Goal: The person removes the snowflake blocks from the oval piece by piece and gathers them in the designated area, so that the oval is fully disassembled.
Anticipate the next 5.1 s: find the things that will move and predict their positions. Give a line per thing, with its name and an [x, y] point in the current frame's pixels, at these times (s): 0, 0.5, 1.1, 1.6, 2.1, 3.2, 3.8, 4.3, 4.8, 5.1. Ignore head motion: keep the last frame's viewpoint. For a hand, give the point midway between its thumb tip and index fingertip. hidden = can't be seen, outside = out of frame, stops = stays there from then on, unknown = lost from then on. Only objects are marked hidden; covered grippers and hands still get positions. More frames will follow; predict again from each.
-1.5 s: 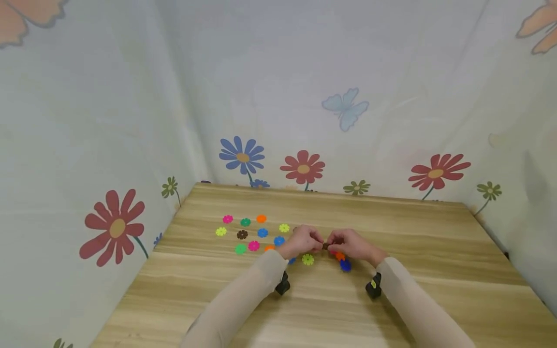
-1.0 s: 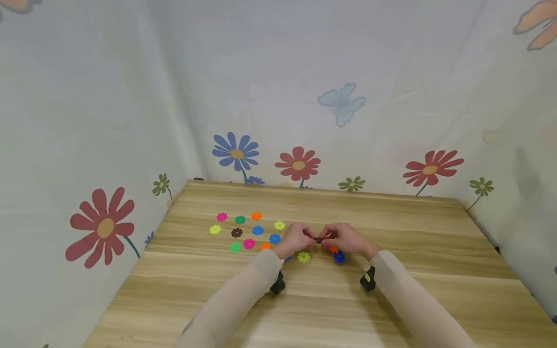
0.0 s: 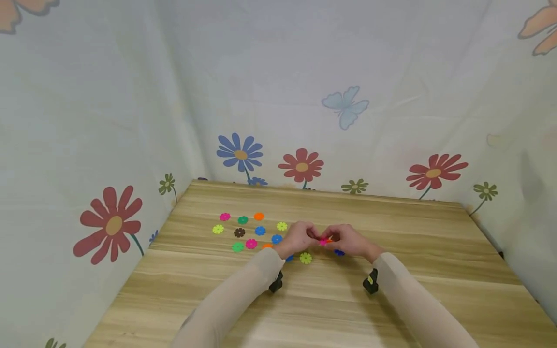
brown snowflake block: [316, 237] [314, 235] [310, 235] [284, 233] [263, 242] [258, 260] stops
dark blue snowflake block: [339, 252] [339, 251] [342, 250] [344, 252] [344, 253] [343, 253] [340, 252] [337, 250] [334, 239] [334, 239]
left hand: [313, 239] [312, 237] [305, 234] [281, 231] [261, 242] [257, 249] [287, 238] [306, 237] [312, 239] [311, 238]

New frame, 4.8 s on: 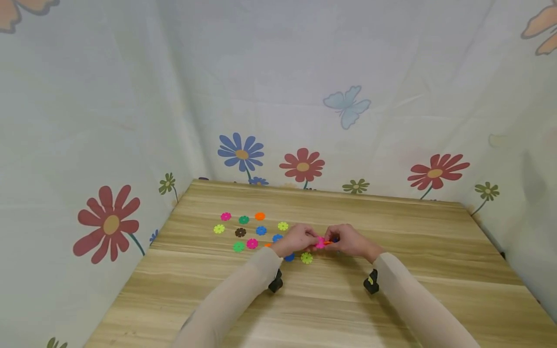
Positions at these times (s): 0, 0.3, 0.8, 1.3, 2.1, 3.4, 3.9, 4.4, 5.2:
pink snowflake block: [320, 243] [318, 242] [318, 240] [313, 235] [291, 229] [246, 257] [246, 258] stops
dark blue snowflake block: [335, 239] [335, 239] [336, 239] [336, 239] [338, 250] [337, 251] [336, 250] [337, 250] [333, 238]
left hand: [314, 239] [313, 238] [315, 240] [309, 233] [287, 227] [244, 251] [244, 253] [245, 245] [287, 243]

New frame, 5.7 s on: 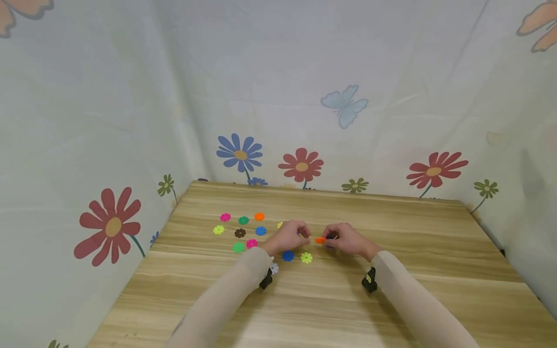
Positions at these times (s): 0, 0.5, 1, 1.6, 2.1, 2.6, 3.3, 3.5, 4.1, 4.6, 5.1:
orange snowflake block: [320, 240] [317, 239] [315, 238] [313, 240] [314, 238] [314, 239] [297, 239] [293, 245] [303, 271] [306, 279] [307, 280]
dark blue snowflake block: [330, 238] [326, 243] [321, 241] [320, 243] [321, 242] [321, 244] [326, 244] [328, 246] [330, 245] [329, 242] [328, 240]
left hand: [304, 237] [309, 238] [306, 237] [305, 239] [310, 239] [309, 239] [293, 239] [291, 244] [299, 271] [303, 278] [304, 280]

